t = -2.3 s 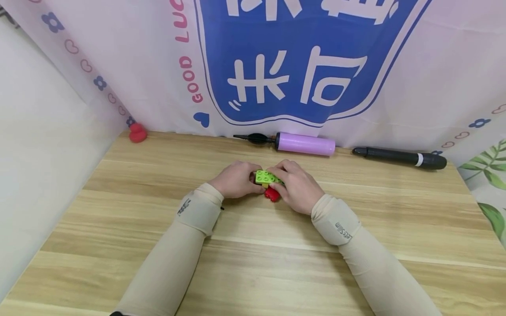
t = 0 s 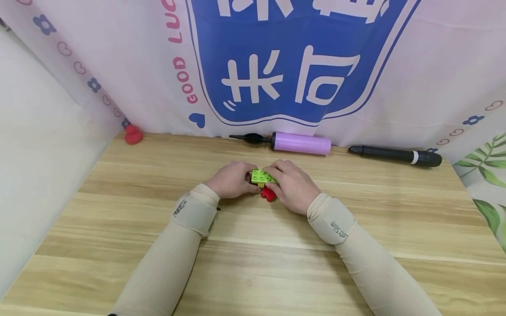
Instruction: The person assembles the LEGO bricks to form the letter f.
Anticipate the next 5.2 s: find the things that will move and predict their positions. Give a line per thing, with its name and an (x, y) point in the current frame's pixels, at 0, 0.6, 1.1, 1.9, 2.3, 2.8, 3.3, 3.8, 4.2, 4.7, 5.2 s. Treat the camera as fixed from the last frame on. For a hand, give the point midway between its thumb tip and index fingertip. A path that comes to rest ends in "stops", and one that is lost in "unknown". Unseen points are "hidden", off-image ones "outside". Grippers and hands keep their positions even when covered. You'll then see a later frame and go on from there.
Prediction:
small red LEGO brick: (268, 194) (268, 194) (268, 194) (269, 195) (270, 199) (263, 187) (264, 178) stops
right hand: (258, 177) (256, 178) (256, 183) (261, 196) (262, 200) (256, 188) (252, 177) (254, 175) stops

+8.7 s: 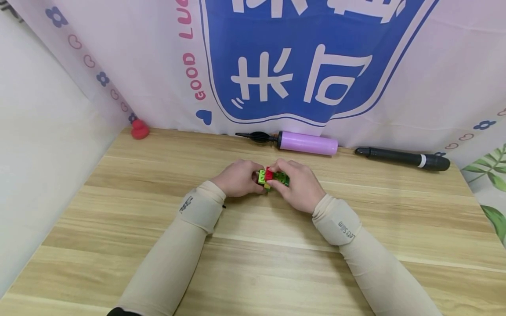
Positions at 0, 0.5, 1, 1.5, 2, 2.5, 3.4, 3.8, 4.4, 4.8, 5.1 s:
right hand: (262, 178) (261, 178) (262, 179) (262, 179) (263, 179) (270, 175) (278, 170) (276, 173) (276, 181) (285, 180) (288, 172)

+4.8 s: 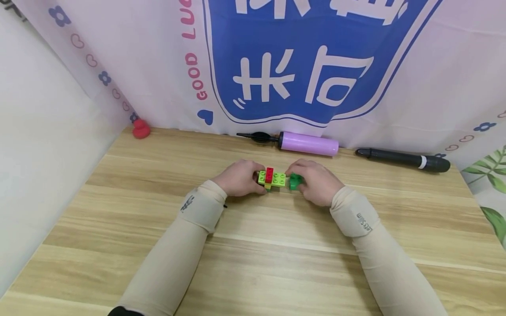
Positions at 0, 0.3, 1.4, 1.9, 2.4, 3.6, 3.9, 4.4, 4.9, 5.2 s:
wide green LEGO brick: (296, 182) (298, 181) (299, 169) (288, 161) (285, 156) (276, 166) (276, 168) stops
right hand: (286, 180) (289, 172) (289, 168) (279, 159) (278, 156) (267, 166) (266, 167) stops

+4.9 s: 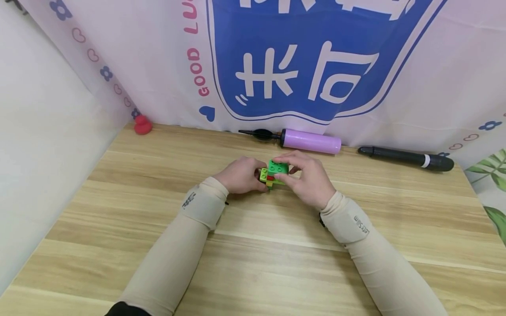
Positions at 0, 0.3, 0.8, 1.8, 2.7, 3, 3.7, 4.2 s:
lime green LEGO plate on a yellow and green brick stem: (269, 180) (269, 180) (269, 180) (269, 180) (269, 180) (270, 180) (292, 186) (292, 191)
small red LEGO brick: (270, 177) (270, 177) (270, 177) (270, 178) (271, 178) (271, 179) (292, 176) (290, 181)
wide green LEGO brick: (278, 169) (278, 168) (278, 168) (278, 169) (278, 169) (280, 169) (300, 171) (297, 177)
left hand: (261, 184) (261, 184) (261, 184) (261, 184) (261, 184) (261, 184) (277, 182) (275, 188)
right hand: (267, 168) (266, 168) (267, 168) (267, 169) (268, 170) (270, 168) (293, 169) (291, 181)

